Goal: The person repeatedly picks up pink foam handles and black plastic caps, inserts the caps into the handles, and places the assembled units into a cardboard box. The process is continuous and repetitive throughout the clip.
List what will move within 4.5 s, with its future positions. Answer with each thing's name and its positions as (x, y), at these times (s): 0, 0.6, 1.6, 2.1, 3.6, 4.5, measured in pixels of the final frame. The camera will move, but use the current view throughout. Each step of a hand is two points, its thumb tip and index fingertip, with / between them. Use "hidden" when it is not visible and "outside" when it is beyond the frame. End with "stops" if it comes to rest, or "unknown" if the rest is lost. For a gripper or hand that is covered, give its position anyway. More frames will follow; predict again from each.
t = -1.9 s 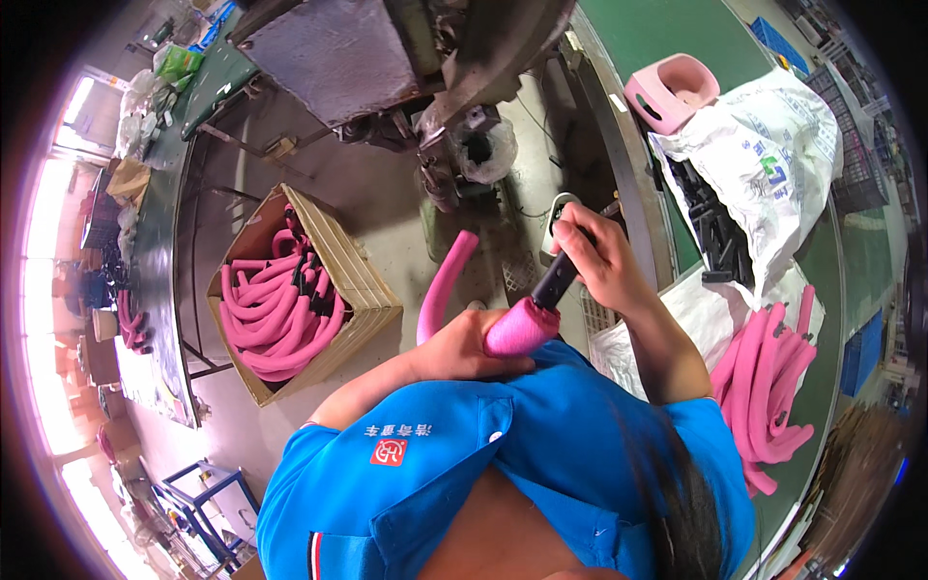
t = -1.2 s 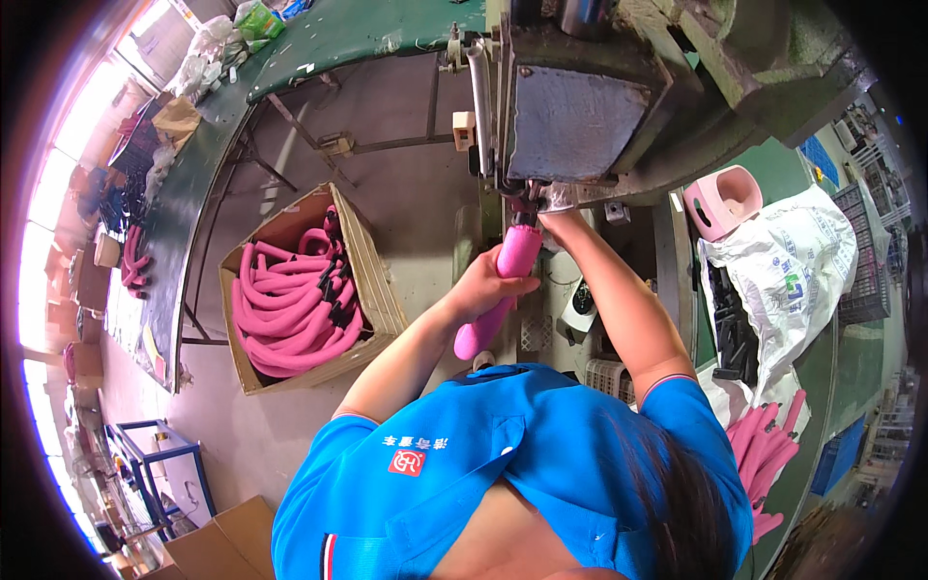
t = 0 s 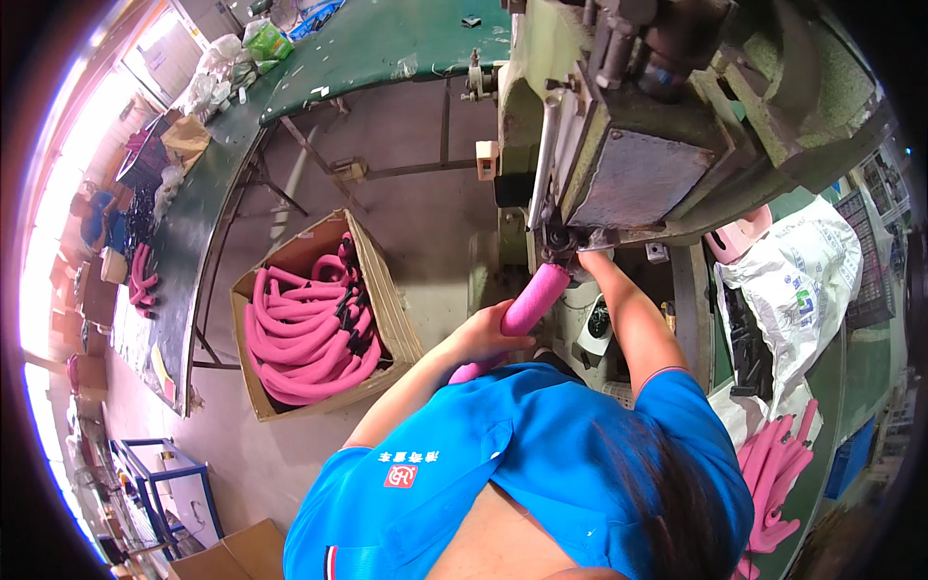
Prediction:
pink foam handle: (515, 319) (449, 337) (338, 261) stops
black plastic cap: (563, 251) (516, 272) (401, 281) stops
left hand: (534, 345)/(525, 318) (467, 368)/(466, 334) (428, 368)/(415, 347) (459, 386)/(450, 365) (459, 405)/(452, 384) (477, 391)/(471, 369)
right hand: (579, 225)/(585, 221) (566, 263)/(567, 265) (574, 232)/(580, 229) (585, 226)/(590, 217) (572, 238)/(577, 228) (562, 250)/(562, 261)

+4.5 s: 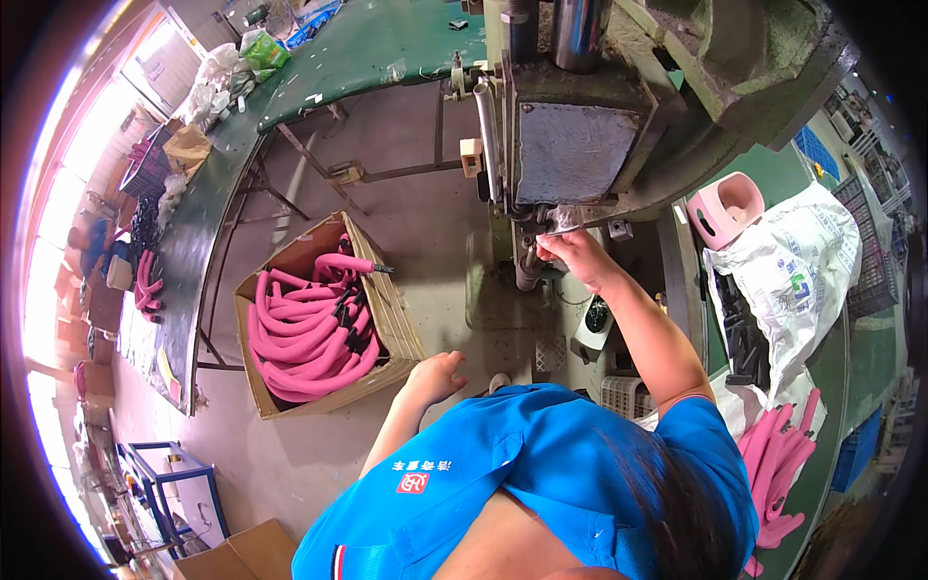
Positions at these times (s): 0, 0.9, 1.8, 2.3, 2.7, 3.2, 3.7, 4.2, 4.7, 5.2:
pink foam handle: hidden (745, 467) (629, 361) (577, 357) (552, 364) (530, 389) (519, 354) (512, 307) (497, 309) (496, 308)
black plastic cap: hidden hidden hidden hidden (641, 341) (612, 365) (575, 310) (539, 239) (536, 242) (552, 238)
left hand: (465, 381)/(460, 360) (496, 362)/(501, 341) (627, 399)/(638, 378) (583, 406)/(597, 365) (571, 400)/(576, 365) (554, 426)/(556, 405) (533, 382)/(527, 347) (529, 317)/(511, 296) (515, 320)/(505, 298) (515, 317)/(505, 292)
right hand: (539, 238)/(540, 250) (740, 465)/(753, 471) (696, 364)/(696, 351) (728, 373)/(740, 367) (664, 323)/(654, 332) (629, 339)/(622, 346) (592, 273)/(584, 296) (546, 204)/(543, 213) (547, 201)/(547, 207) (549, 218)/(556, 212)

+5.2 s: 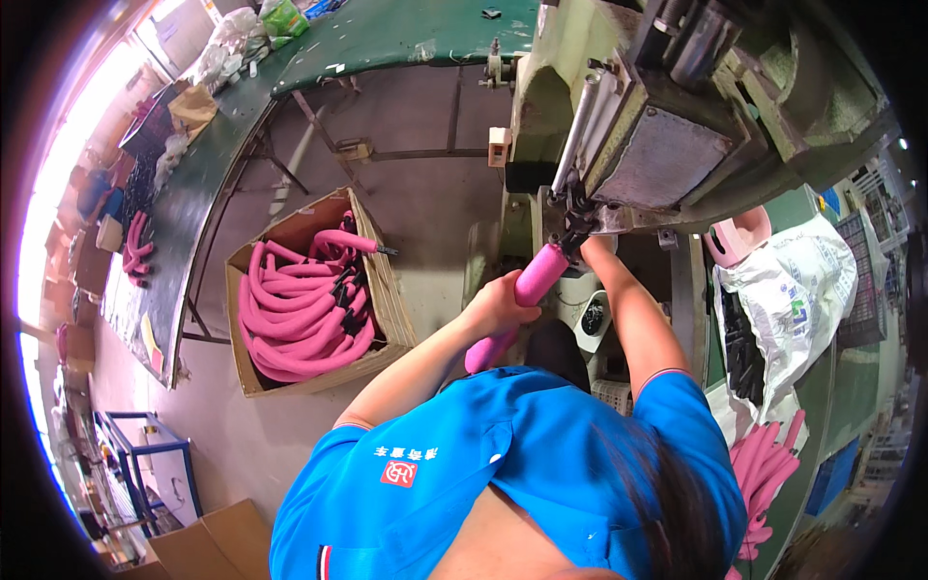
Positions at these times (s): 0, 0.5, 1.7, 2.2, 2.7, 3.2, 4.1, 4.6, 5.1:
pink foam handle: (518, 302) (516, 295) (461, 347) (529, 372) (525, 373) (472, 344) (208, 263) (407, 349) (490, 338)
black plastic cap: (574, 238) (571, 239) (513, 278) (557, 337) (607, 410) (531, 329) (183, 196) (176, 278) (382, 297)
left hand: (537, 313)/(528, 287) (531, 311)/(524, 283) (481, 361)/(467, 330) (528, 393)/(544, 353) (560, 392)/(563, 385) (487, 351)/(485, 331) (199, 236)/(176, 234) (201, 316)/(209, 308) (417, 344)/(426, 343)
right hand: (568, 217)/(575, 212) (599, 230)/(597, 235) (568, 232)/(559, 236) (626, 336)/(587, 342) (620, 369)/(599, 391) (603, 324)/(578, 332) (598, 371)/(595, 371) (530, 367)/(514, 330) (480, 377)/(473, 357)

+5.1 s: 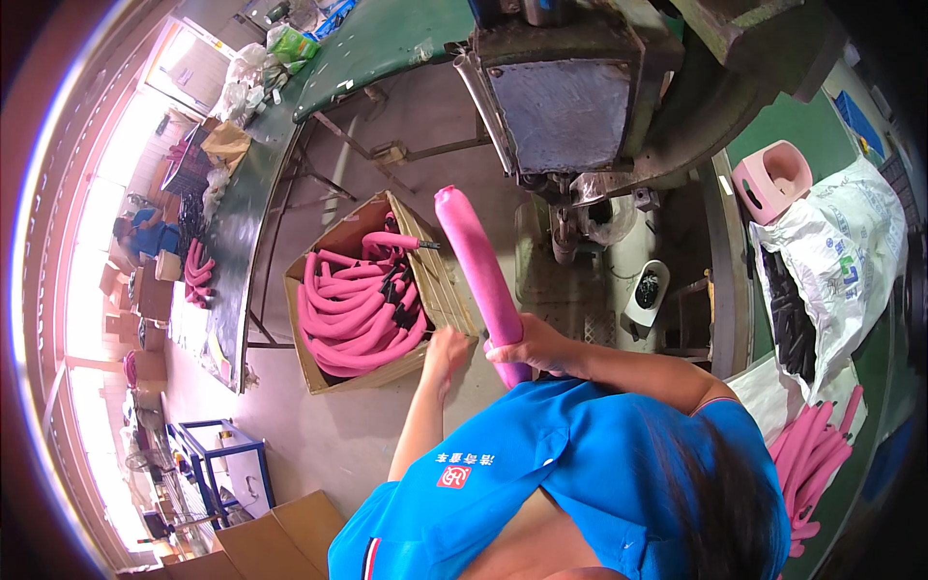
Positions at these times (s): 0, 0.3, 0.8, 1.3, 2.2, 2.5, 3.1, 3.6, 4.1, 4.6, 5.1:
pink foam handle: (500, 319) (471, 339) (440, 378) (485, 429) (569, 353) (590, 361) (588, 387) (569, 404) (670, 346) (666, 406) (694, 391)
black plastic cap: (386, 291) (529, 289) (550, 322) (558, 290) hidden hidden (595, 327) (589, 332) (643, 251) (705, 253) (671, 260)
black plastic cap: hidden hidden hidden hidden hidden (781, 311) (682, 341) (659, 385) (744, 249) (746, 354) (764, 277)
left hand: (449, 329)/(461, 328) (386, 226)/(338, 193) (358, 203)/(343, 195) (463, 384)/(414, 351) (574, 378)/(571, 366) (596, 386)/(595, 373) (600, 415)/(605, 409) (592, 440)/(595, 437) (696, 364)/(705, 354) (682, 451)/(689, 444) (697, 431)/(741, 355)
right hand: (490, 358)/(486, 339) (498, 393)/(487, 349) (506, 434)/(491, 411) (525, 430)/(521, 410) (779, 337)/(786, 337) (778, 311)/(786, 319) (679, 331)/(649, 332) (656, 391)/(651, 394) (753, 171)/(741, 214) (746, 293)/(739, 309) (763, 212)/(766, 245)

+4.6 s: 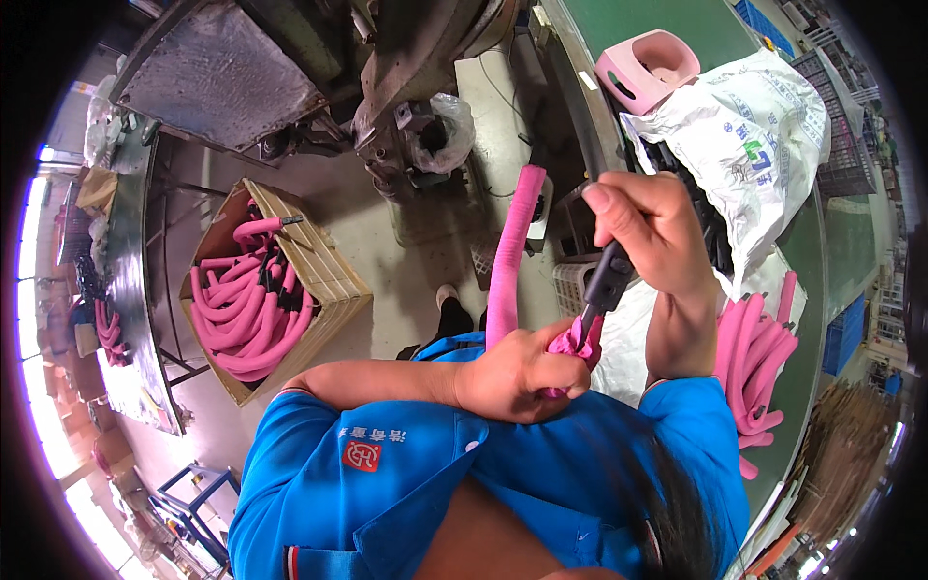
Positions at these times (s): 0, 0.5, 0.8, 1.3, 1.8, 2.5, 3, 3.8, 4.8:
pink foam handle: (529, 348) (550, 332) (531, 370) (530, 389) (536, 358) (545, 306) (530, 326) (525, 334) (513, 338)
black plastic cap: (536, 157) (496, 175) (473, 186) (531, 202) (518, 188) hidden hidden hidden (546, 192)
black plastic cap: (610, 275) (623, 170) (625, 228) (628, 341) (649, 267) (613, 246) (609, 177) (572, 185) (621, 259)
left hand: (568, 394)/(568, 390) (570, 377)/(606, 276) (543, 413)/(544, 397) (543, 419)/(546, 403) (544, 397)/(560, 360) (557, 351)/(571, 251) (532, 372)/(539, 265) (522, 350)/(517, 256) (528, 406)/(553, 301)
right hand: (588, 197)/(590, 217) (604, 89)/(618, 130) (638, 100)/(631, 165) (705, 210)/(670, 291) (680, 180)/(653, 236) (666, 165)/(641, 205) (511, 348)/(578, 263) (497, 337)/(544, 294) (653, 216)/(612, 230)

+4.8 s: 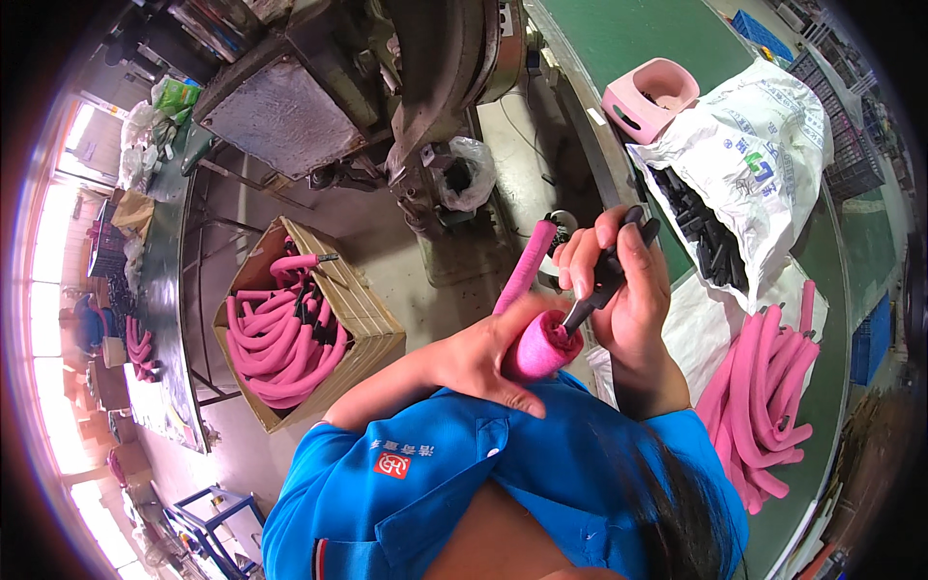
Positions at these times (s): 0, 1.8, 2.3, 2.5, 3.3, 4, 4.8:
pink foam handle: (529, 348) (415, 285) (412, 290) (403, 303) (404, 289) (392, 287) (360, 349)
black plastic cap: (552, 216) (367, 248) hidden hidden hidden hidden hidden
black plastic cap: (615, 264) (419, 188) (424, 196) (422, 194) (456, 189) (418, 192) (397, 261)
left hand: (544, 411)/(565, 314) (441, 286)/(429, 273) (437, 292)/(430, 282) (429, 293)/(423, 287) (428, 290)/(425, 285) (416, 284)/(414, 282) (371, 376)/(380, 351)
right hand: (639, 223)/(606, 240) (413, 164)/(408, 146) (422, 168)/(416, 146) (435, 161)/(430, 144) (472, 161)/(489, 146) (489, 182)/(488, 182) (422, 188)/(421, 199)

